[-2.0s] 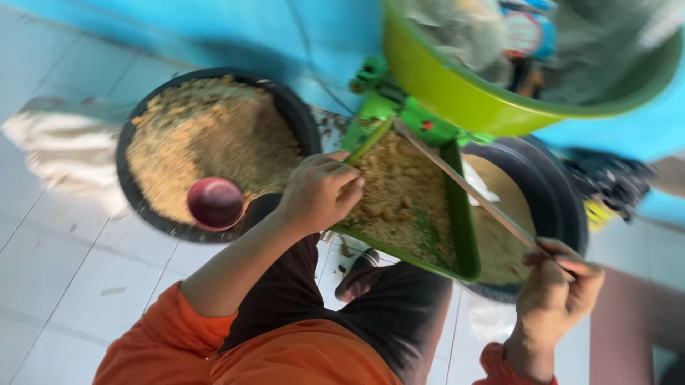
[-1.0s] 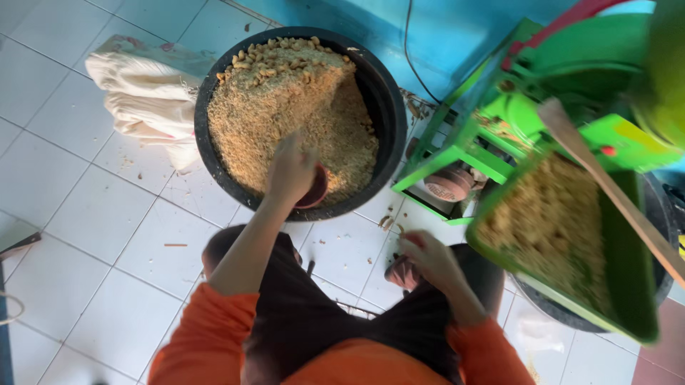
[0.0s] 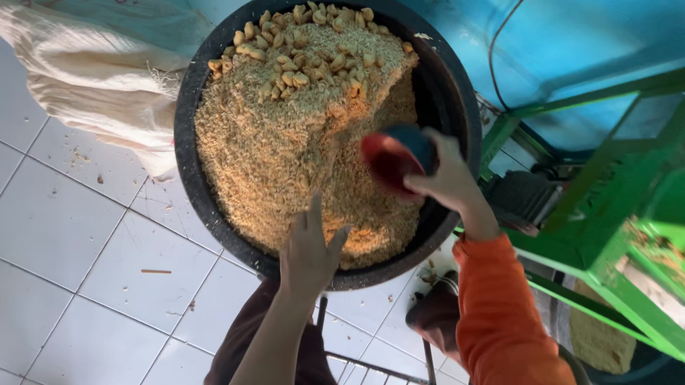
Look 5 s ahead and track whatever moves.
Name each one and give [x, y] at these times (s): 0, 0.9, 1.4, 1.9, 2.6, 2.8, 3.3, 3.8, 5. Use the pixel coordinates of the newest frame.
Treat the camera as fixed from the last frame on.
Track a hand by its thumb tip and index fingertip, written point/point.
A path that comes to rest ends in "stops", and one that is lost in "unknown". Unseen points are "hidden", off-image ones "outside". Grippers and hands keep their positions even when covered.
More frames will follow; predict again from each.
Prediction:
black bowl with red inside: [397, 160] [396, 130] [410, 165] [385, 179] [401, 183] [400, 132] [386, 146] [396, 162] [387, 145]
left hand: [345, 231]/[313, 193] [344, 269]/[314, 232] [289, 225]/[268, 206] [297, 189]/[290, 170] [322, 212]/[283, 186] [336, 236]/[302, 202] [350, 262]/[321, 227] [366, 246]/[344, 215] [345, 242]/[339, 213]
right hand: [399, 185]/[417, 130] [391, 152]/[397, 115] [400, 179]/[397, 155] [375, 189]/[406, 158] [385, 200]/[411, 166] [400, 159]/[395, 117] [390, 171]/[382, 127] [388, 172]/[391, 148] [386, 159]/[368, 123]

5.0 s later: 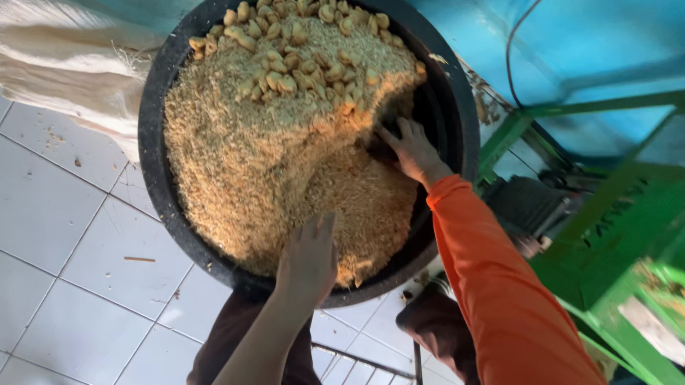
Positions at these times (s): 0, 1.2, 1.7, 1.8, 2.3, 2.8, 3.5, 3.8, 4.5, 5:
black bowl with red inside: [385, 141] [396, 189] [392, 197] [392, 199] [391, 218] [393, 250] outside outside outside outside
left hand: [334, 243]/[329, 212] [336, 206]/[326, 178] [370, 193]/[343, 137] [374, 205]/[350, 143] [378, 242]/[350, 166] [393, 283]/[349, 170] outside outside outside [644, 369]/outside
right hand: [385, 154]/[367, 114] [411, 188]/[417, 152] [408, 208]/[427, 160] [407, 216]/[425, 168] [417, 247]/[428, 197] [426, 267]/[420, 241] outside outside outside outside

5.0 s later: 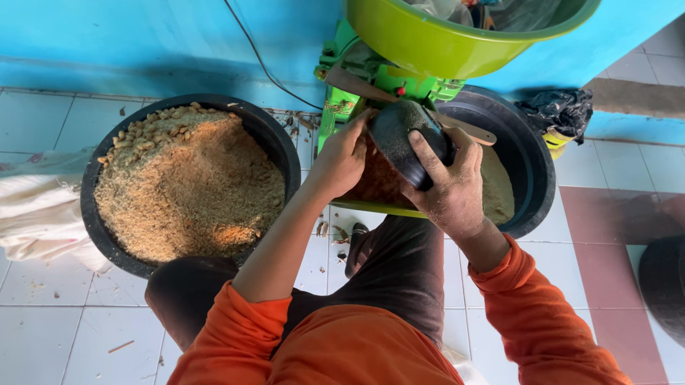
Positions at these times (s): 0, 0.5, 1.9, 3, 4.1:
black bowl with red inside: [410, 142] [401, 138] [425, 126] [425, 120] [165, 132]
left hand: [362, 140]/[372, 110] [355, 131]/[364, 97] [363, 114]/[367, 97] [377, 106]/[389, 75] [151, 154]/[160, 148]
right hand: [408, 181]/[411, 134] [397, 179]/[390, 138] [424, 167]/[446, 130] [427, 177]/[469, 124] [411, 153]/[401, 137]

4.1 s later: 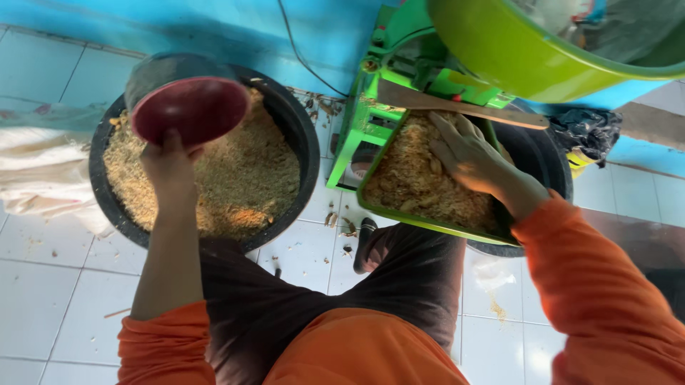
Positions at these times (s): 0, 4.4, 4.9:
black bowl with red inside: [187, 102] hidden [145, 190]
right hand: [441, 158]/[433, 140] [361, 144]/[374, 119] [429, 186]/[404, 174]

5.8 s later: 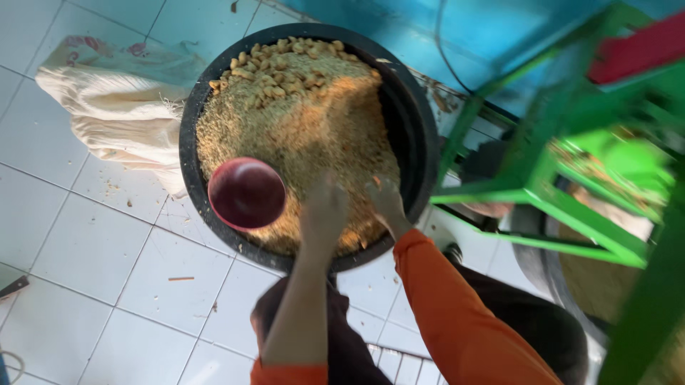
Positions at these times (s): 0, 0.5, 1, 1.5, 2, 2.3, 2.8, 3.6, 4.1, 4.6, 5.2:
left hand: [343, 177]/[334, 162] [403, 284]/[391, 247] [407, 279]/[393, 244] [402, 282]/[385, 247] [410, 286]/[390, 250] [402, 269]/[383, 236] [396, 246]/[384, 225] [369, 223]/[354, 198] [367, 242]/[364, 233] [375, 244]/[372, 234] [374, 252]/[372, 242]
right hand: [356, 174]/[367, 162] [358, 132]/[368, 140] [344, 146]/[340, 156] [351, 167]/[346, 163] [342, 155]/[347, 161] [354, 184]/[358, 175] [354, 191]/[346, 185] [359, 189]/[360, 188] [336, 148]/[337, 144] [343, 167]/[345, 174] [361, 155]/[368, 155]

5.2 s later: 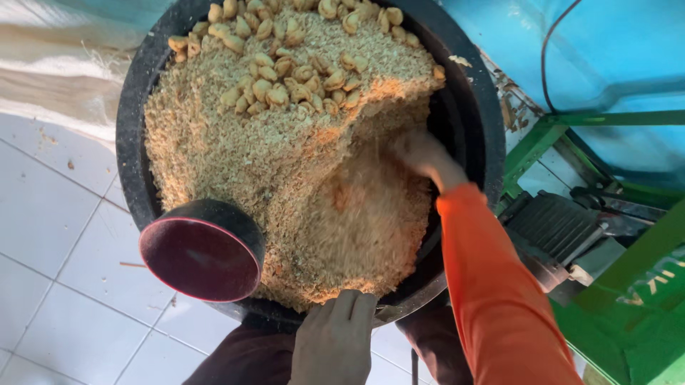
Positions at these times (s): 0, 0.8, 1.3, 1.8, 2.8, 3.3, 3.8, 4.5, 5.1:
left hand: [368, 320]/[368, 306] [359, 303]/[362, 292] [319, 215]/[316, 210] [191, 219]/[190, 209] [233, 271]/[196, 245] outside/[545, 314] outside outside [680, 339]/outside
right hand: [381, 156]/[389, 151] [361, 157]/[369, 138] [432, 158]/[414, 160] [375, 211]/[398, 183] outside outside outside outside outside

